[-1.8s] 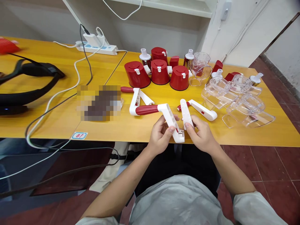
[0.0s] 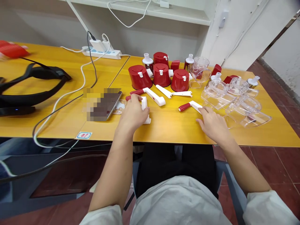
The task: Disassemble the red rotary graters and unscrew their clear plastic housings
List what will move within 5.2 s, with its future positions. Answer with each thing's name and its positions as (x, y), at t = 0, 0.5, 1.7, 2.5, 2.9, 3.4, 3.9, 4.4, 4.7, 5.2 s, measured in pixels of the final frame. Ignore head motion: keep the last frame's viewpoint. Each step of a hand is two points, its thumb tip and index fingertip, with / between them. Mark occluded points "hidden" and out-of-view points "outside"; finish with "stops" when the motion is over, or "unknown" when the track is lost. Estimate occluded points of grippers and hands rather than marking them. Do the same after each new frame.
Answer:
white crank handle with red grip: (197, 108) (201, 120) (201, 115) (175, 115) (178, 117) (182, 119) (183, 118) (180, 117) (178, 115) (184, 117)
white plastic handle cover: (182, 94) (186, 90) (165, 93) stops
left hand: (147, 109)/(141, 101) (182, 101)/(186, 94) (172, 106)/(172, 100) (177, 119)/(181, 108) (179, 118)/(184, 114) (184, 120)/(187, 120) (187, 118)/(185, 127) (183, 118)/(185, 122) (181, 120)/(183, 115) (183, 123)/(185, 116)
right hand: (199, 119)/(198, 110) (203, 126)/(204, 120) (198, 123)/(201, 114) (186, 134)/(181, 124) (185, 134)/(180, 135) (188, 135)/(183, 137) (189, 132)/(181, 134) (197, 128)/(190, 130) (187, 131)/(184, 126) (189, 128)/(185, 127)

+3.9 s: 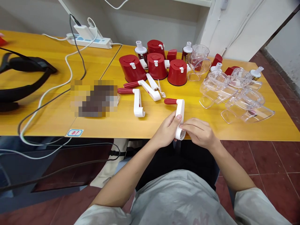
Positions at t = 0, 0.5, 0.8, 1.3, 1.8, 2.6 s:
white crank handle with red grip: (180, 113) (176, 112) (174, 110) (181, 112) (172, 110) (152, 90)
white plastic handle cover: hidden (184, 117) (179, 113) (188, 113) (187, 107) (162, 85)
left hand: (184, 113)/(182, 122) (179, 114)/(182, 117) (177, 115)/(180, 110) (179, 118)/(182, 111) (179, 121)/(177, 111) (162, 98)/(156, 91)
right hand: (187, 128)/(178, 130) (194, 123)/(187, 126) (184, 127)/(180, 121) (187, 124)/(182, 122) (191, 114)/(185, 113) (157, 106)/(155, 89)

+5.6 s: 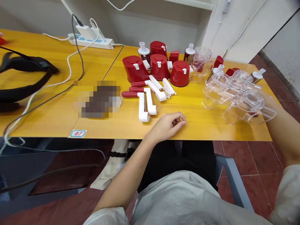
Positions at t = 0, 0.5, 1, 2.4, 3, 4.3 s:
white crank handle with red grip: hidden (265, 67) (241, 125) (183, 111) stops
left hand: (185, 122)/(183, 125) (185, 123)/(184, 124) (178, 116)/(194, 116) (187, 113)/(186, 122) (183, 112)/(185, 118) (186, 118)/(185, 113)
right hand: (246, 80)/(245, 77) (264, 67)/(262, 65) (261, 85)/(238, 106) (191, 127)/(184, 128) (187, 130)/(184, 127) (187, 127)/(183, 110)

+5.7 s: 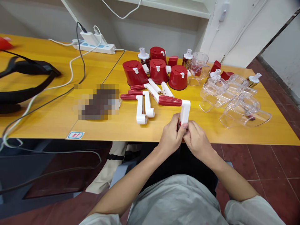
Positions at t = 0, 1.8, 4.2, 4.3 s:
white crank handle with red grip: (140, 105) hidden (133, 105) (133, 103)
white crank handle with red grip: (185, 112) (140, 93) (139, 103) (139, 103)
white plastic handle cover: hidden (162, 91) (169, 103) (169, 103)
left hand: (186, 122)/(184, 118) (148, 98)/(149, 99) (136, 111)/(135, 95) (138, 110)/(137, 94)
right hand: (185, 129)/(181, 125) (172, 101)/(164, 91) unknown

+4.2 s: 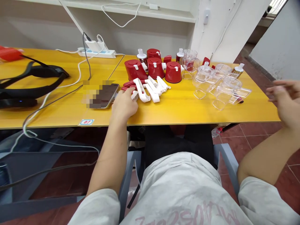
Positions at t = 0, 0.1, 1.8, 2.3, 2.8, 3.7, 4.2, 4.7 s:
clear plastic grater housing: (205, 81) (205, 81) (186, 88) (182, 90) (181, 93) stops
red and black screwdriver: (239, 100) (239, 100) (273, 89) (231, 60) (207, 54) (196, 53) (200, 53) (199, 52)
left hand: (137, 100)/(136, 87) (138, 99)/(136, 86) (190, 100)/(181, 81) (185, 98)/(176, 86) (184, 101)/(176, 87) stops

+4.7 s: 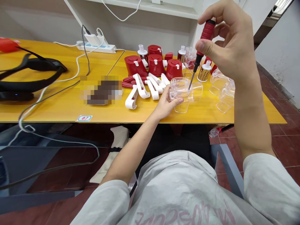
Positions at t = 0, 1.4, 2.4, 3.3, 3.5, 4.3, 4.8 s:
red and black screwdriver: (202, 50) (202, 50) (202, 49) (208, 43) (206, 45) (201, 50) (200, 50)
right hand: (193, 43)/(197, 25) (197, 44)/(199, 23) (200, 50)/(205, 16) (210, 53)/outside (206, 53)/outside (197, 54)/(204, 15) (192, 59)/(199, 19)

